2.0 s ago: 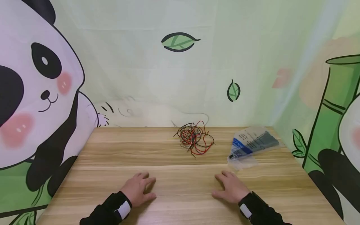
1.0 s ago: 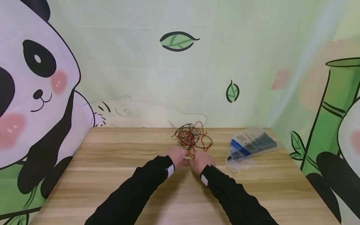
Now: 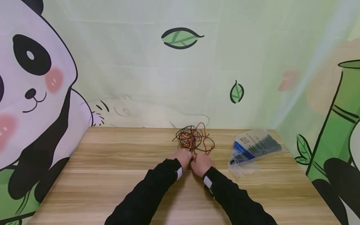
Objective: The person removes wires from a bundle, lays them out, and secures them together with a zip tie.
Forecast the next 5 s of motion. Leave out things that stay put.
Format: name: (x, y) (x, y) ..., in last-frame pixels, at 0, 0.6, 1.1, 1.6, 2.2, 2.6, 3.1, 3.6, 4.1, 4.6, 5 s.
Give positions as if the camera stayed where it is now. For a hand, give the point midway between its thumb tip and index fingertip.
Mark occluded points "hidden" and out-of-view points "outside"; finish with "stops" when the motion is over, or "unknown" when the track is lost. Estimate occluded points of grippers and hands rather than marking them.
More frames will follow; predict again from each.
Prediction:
thin black wire: hidden hidden hidden (187, 174) (175, 176) (154, 159) (128, 150) (124, 166) (162, 173) (182, 181) (184, 198)
left hand: (187, 157) (188, 159) (188, 166) (182, 179) (152, 187) (82, 163) (35, 142) (26, 148) (84, 154) (88, 177) (96, 187)
right hand: (191, 160) (189, 159) (190, 158) (190, 157) (189, 157) (190, 157) (191, 156) (193, 156) (232, 162) (249, 180) (248, 184)

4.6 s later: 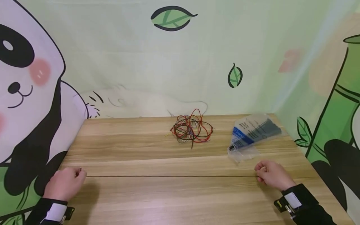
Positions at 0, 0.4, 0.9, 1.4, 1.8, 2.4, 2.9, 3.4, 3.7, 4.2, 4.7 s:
thin black wire: (171, 176) (174, 190) (175, 186) (164, 175) stops
left hand: (86, 171) (96, 180) (111, 181) (116, 177) (118, 176) (164, 158) (185, 149) (186, 147) (186, 147) (184, 151) (177, 159)
right hand: (248, 167) (247, 170) (243, 173) (241, 173) (224, 173) (195, 155) (192, 142) (190, 143) stops

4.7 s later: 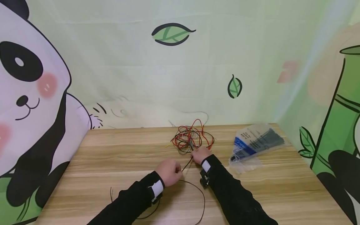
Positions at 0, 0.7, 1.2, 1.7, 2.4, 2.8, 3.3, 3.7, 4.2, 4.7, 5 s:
thick black wire: (187, 164) (177, 175) (170, 178) (159, 175) (152, 188) (160, 173) (166, 170) (166, 171) (159, 179) (147, 184) (141, 185)
left hand: (177, 169) (158, 192) (144, 199) (112, 197) unknown

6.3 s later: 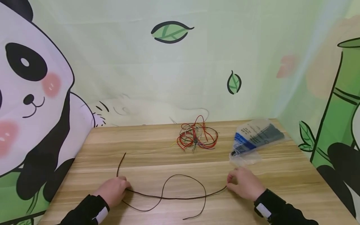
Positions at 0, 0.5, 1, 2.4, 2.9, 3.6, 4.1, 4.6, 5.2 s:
thin black wire: (165, 182) (165, 182) (182, 185) stops
thick black wire: (166, 198) (169, 201) (178, 207) stops
thin green wire: hidden hidden hidden hidden hidden hidden (189, 154) (181, 157) (178, 166)
left hand: (129, 184) (139, 193) (148, 199) (181, 158) (188, 151) (189, 154) (176, 159) (161, 164) (155, 182)
right hand: (220, 180) (200, 191) (213, 188) (191, 145) (188, 144) (192, 142) (197, 142) (198, 143) (197, 146)

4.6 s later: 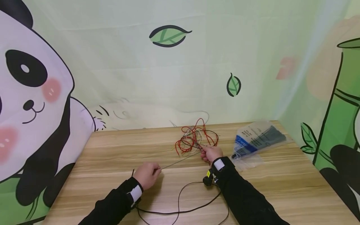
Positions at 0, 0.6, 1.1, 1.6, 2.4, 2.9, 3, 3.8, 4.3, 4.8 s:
thin green wire: (181, 160) (177, 170) (167, 172) (146, 167) (143, 177) (171, 174) (177, 177) (183, 197) (181, 201) (180, 194)
left hand: (161, 167) (154, 187) (129, 192) (78, 185) (66, 179) (97, 187) (100, 188) (119, 190) (116, 193) (106, 195)
right hand: (198, 145) (197, 148) (197, 148) (197, 147) (206, 141) (246, 149) (249, 155) (246, 179) stops

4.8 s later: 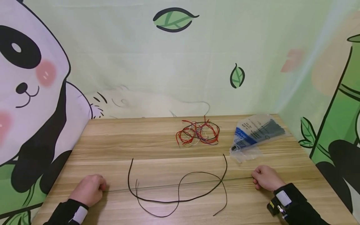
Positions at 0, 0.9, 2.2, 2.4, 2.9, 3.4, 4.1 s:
thin green wire: (180, 184) (184, 197) (187, 194) (182, 181) (180, 179) (180, 194) (180, 195)
left hand: (106, 184) (123, 177) (157, 186) (157, 186) (149, 184) (145, 196) (168, 153)
right hand: (246, 171) (239, 170) (209, 161) (213, 158) (217, 164) (209, 170) (198, 146)

